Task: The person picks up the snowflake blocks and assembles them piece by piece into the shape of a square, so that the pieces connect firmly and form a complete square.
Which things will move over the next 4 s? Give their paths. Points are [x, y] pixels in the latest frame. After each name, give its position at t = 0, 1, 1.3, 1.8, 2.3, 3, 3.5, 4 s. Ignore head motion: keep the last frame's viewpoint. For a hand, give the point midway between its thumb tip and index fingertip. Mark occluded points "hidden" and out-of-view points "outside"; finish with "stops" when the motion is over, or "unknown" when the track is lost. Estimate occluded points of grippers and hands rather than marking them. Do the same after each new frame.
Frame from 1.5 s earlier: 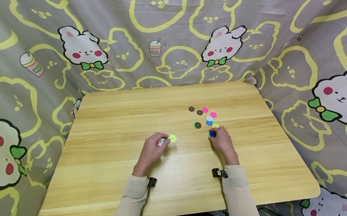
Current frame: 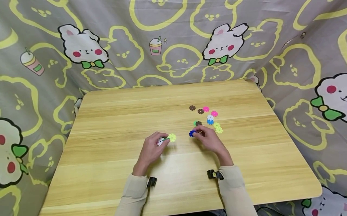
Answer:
dark blue snowflake block: [192, 133] [182, 136] [180, 136] [180, 135] stops
right hand: [193, 134] [182, 137] [181, 137] [180, 137] stops

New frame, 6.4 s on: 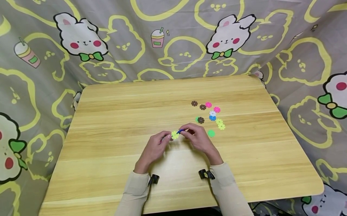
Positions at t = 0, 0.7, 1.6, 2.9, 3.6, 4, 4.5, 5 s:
chain of interlocked snowflake blocks: [170, 138] [172, 143] [170, 145] stops
dark blue snowflake block: [180, 131] [178, 133] [173, 131] stops
green snowflake block: [211, 133] [211, 133] hidden [209, 133] [188, 124] [184, 126] [182, 126] [181, 126]
right hand: [180, 132] [179, 134] [193, 128] [209, 132] [189, 124] [185, 125] [183, 126] [181, 126]

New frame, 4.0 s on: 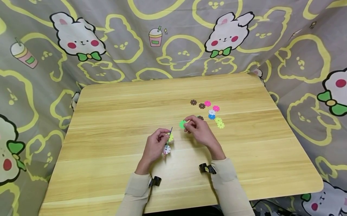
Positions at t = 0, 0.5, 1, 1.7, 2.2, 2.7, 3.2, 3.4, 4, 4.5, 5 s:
green snowflake block: [183, 125] [181, 126] [180, 125] [177, 124] [177, 125] [177, 125] [176, 127] [175, 127] [173, 127] [172, 128] [170, 128]
right hand: [184, 124] [182, 125] [180, 125] [177, 123] [177, 122] [177, 123] [176, 125] [175, 125] [174, 126] [171, 127] [191, 121]

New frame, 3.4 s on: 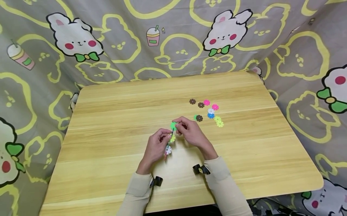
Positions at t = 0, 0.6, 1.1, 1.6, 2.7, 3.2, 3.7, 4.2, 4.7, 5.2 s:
chain of interlocked snowflake blocks: [170, 146] [169, 146] [171, 148] [168, 149] [163, 148] stops
dark blue snowflake block: [172, 133] [170, 133] [170, 134] [167, 134] [163, 133] stops
green snowflake block: [173, 127] [171, 127] [170, 128] [169, 128] [163, 127] stops
yellow snowflake block: [220, 124] [220, 124] [220, 124] [220, 124] [220, 123] [221, 122] [220, 121] [208, 119] [192, 119] [179, 125]
left hand: [172, 135] [169, 130] [169, 131] [167, 131] [162, 129] stops
right hand: [173, 125] [172, 125] [170, 127] [189, 121] [221, 121] [221, 123] [219, 120] [206, 118] [192, 120] [179, 127]

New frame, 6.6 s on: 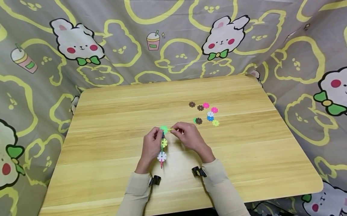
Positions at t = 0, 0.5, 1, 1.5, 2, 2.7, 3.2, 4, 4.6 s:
right hand: [171, 132] [171, 133] [171, 133] [169, 134] [170, 133] [181, 127] [191, 122] [198, 120] [198, 122]

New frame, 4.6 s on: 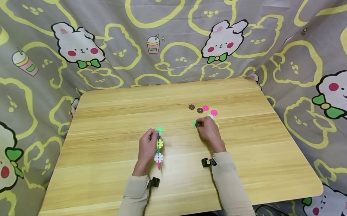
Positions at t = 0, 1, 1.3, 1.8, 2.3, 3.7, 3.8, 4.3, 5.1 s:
brown snowflake block: [198, 124] [200, 124] [196, 123] [186, 124] [179, 127] [172, 130] stops
right hand: [198, 124] [196, 125] [194, 124] [185, 124] [178, 126] [171, 129] stops

